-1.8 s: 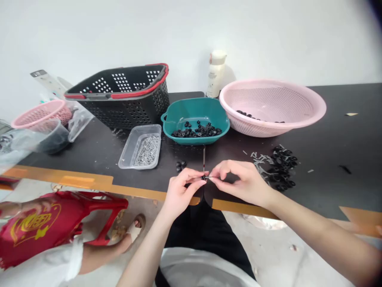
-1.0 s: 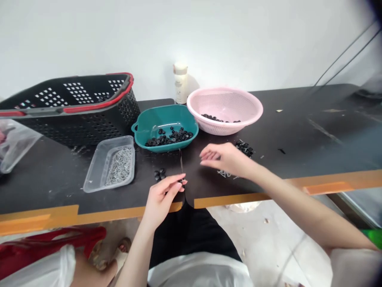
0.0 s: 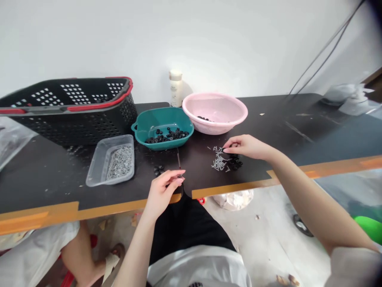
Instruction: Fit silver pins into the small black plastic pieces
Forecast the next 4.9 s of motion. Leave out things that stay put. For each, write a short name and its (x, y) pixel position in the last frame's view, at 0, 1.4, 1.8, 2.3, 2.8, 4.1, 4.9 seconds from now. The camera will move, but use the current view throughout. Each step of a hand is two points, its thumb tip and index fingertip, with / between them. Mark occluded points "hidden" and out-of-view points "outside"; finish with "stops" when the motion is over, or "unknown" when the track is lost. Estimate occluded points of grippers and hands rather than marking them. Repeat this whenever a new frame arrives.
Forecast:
small black plastic wheel: (180, 177) (172, 173) (171, 173) (171, 173) (170, 175) (175, 177) (176, 181)
small black plastic housing: (225, 150) (173, 170) (173, 170) (173, 171) (172, 173) (173, 177) (175, 181)
left hand: (180, 178)/(184, 172) (170, 174)/(171, 168) (170, 175)/(169, 168) (170, 175)/(170, 168) (174, 177)/(166, 166) (176, 179)/(172, 168) (177, 180)/(177, 173)
right hand: (224, 152)/(225, 152) (174, 176)/(172, 166) (174, 178)/(175, 166) (173, 177)/(177, 167) (173, 178)/(172, 170) (175, 176)/(177, 174) (176, 180)/(181, 191)

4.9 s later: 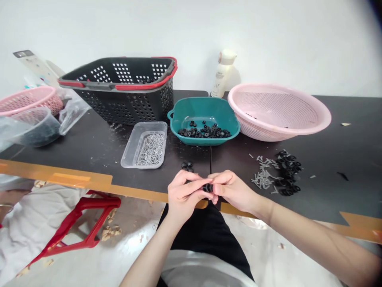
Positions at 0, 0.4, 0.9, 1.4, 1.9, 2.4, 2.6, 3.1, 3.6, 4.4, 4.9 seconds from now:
small black plastic wheel: (209, 188) (209, 188) (208, 189) (208, 187) (209, 187) (210, 185) (210, 188) (211, 188) (187, 176) stops
small black plastic housing: (208, 188) (207, 189) (206, 189) (206, 187) (207, 187) (208, 185) (209, 188) (210, 188) (187, 176) stops
left hand: (212, 189)/(212, 180) (209, 188)/(211, 179) (210, 190)/(211, 181) (211, 189)/(213, 179) (209, 189)/(213, 180) (211, 187)/(215, 178) (212, 189)/(217, 182) (211, 190)/(212, 181) (180, 182)/(181, 176) (208, 127)/(207, 121) (209, 126)/(208, 122)
right hand: (212, 190)/(213, 203) (212, 191)/(209, 200) (209, 189)/(206, 195) (208, 187)/(207, 194) (212, 190)/(208, 195) (212, 187)/(208, 193) (210, 190)/(209, 196) (210, 189)/(208, 191) (203, 177)/(202, 185) (250, 156)/(251, 158) (248, 148)/(241, 147)

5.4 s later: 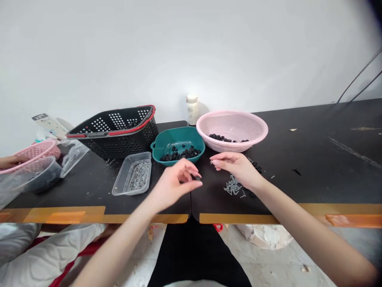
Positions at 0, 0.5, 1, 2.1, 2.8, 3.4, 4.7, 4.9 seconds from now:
silver pin: hidden (199, 183) (192, 192) hidden hidden hidden hidden hidden
small black plastic housing: hidden hidden hidden hidden (244, 168) (196, 187) (188, 189) (189, 192)
left hand: (202, 182)/(196, 174) (195, 196)/(190, 191) (197, 199)/(190, 194) (192, 193)/(187, 190) (192, 193)/(191, 190) (190, 195)/(187, 190) stops
right hand: (212, 163)/(210, 159) (201, 184)/(199, 181) (196, 193)/(193, 195) (228, 166)/(228, 166) (244, 169)/(244, 168) (195, 189)/(196, 183) (192, 196)/(186, 184) (191, 197)/(184, 190)

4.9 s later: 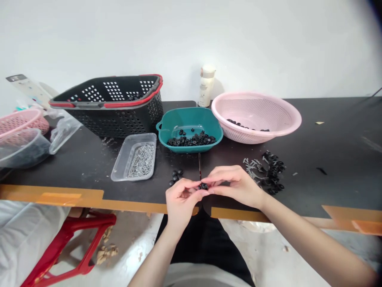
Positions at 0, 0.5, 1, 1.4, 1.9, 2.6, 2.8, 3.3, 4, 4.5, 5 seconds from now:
small black plastic housing: (205, 186) (204, 189) (201, 187) (198, 189) (203, 183) (201, 186) (203, 187) (203, 186) (203, 187) (204, 189) (207, 189)
left hand: (207, 189)/(202, 186) (210, 193)/(199, 192) (210, 193)/(195, 192) (212, 194)/(192, 195) (205, 187)/(205, 173) (207, 188)/(203, 184) (206, 188)/(203, 187) (210, 190)/(207, 178) (206, 188)/(206, 183) (204, 187)/(206, 184) (209, 190)/(211, 182)
right hand: (209, 192)/(201, 184) (207, 194)/(200, 186) (204, 191)/(194, 185) (203, 193)/(193, 188) (208, 181)/(200, 167) (206, 187)/(203, 186) (205, 188)/(205, 183) (205, 188)/(207, 188) (210, 190)/(202, 184) (209, 194)/(204, 189) (210, 192)/(206, 190)

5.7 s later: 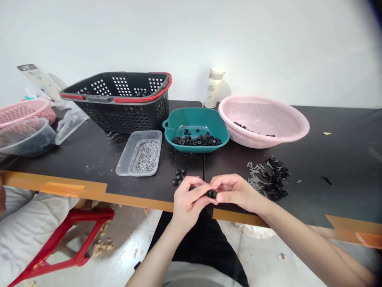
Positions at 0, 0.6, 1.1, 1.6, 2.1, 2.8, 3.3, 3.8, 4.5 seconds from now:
small black plastic wheel: (213, 195) (212, 190) (210, 189) (212, 191) (213, 190) (209, 185) (209, 186) (208, 188) (211, 191)
small black plastic housing: (211, 194) (211, 189) (209, 188) (210, 190) (211, 190) (209, 182) (209, 185) (209, 186) (210, 189)
left hand: (214, 194)/(216, 187) (214, 191)/(214, 188) (214, 191)/(212, 189) (215, 193)/(214, 191) (213, 191)/(215, 192) (211, 188)/(211, 175) (213, 189)/(212, 178) (212, 189)/(212, 179) (212, 191)/(215, 180)
right hand: (214, 201)/(212, 195) (215, 190)/(215, 191) (213, 186)/(214, 188) (214, 189)/(220, 192) (215, 189)/(212, 187) (214, 185)/(213, 180) (214, 186)/(214, 181) (214, 188)/(213, 183) (214, 191)/(211, 186)

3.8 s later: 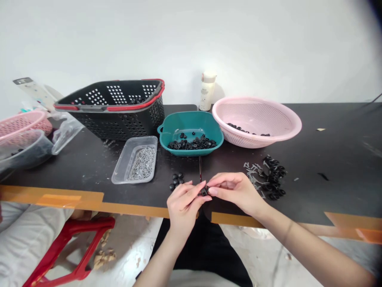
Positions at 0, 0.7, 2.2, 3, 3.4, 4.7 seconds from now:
small black plastic wheel: (204, 192) (206, 195) (207, 194) (208, 196) (206, 196) (209, 199)
small black plastic housing: (204, 191) (206, 193) (205, 193) (207, 196) (205, 195) (208, 199)
left hand: (208, 193)/(208, 183) (208, 195)/(210, 184) (208, 195)/(211, 186) (212, 198)/(213, 190) (209, 197)/(209, 188) (209, 199)/(213, 192)
right hand: (209, 192)/(209, 187) (209, 195)/(207, 190) (206, 194)/(205, 196) (209, 198)/(216, 203) (207, 199)/(202, 199) (211, 199)/(208, 203)

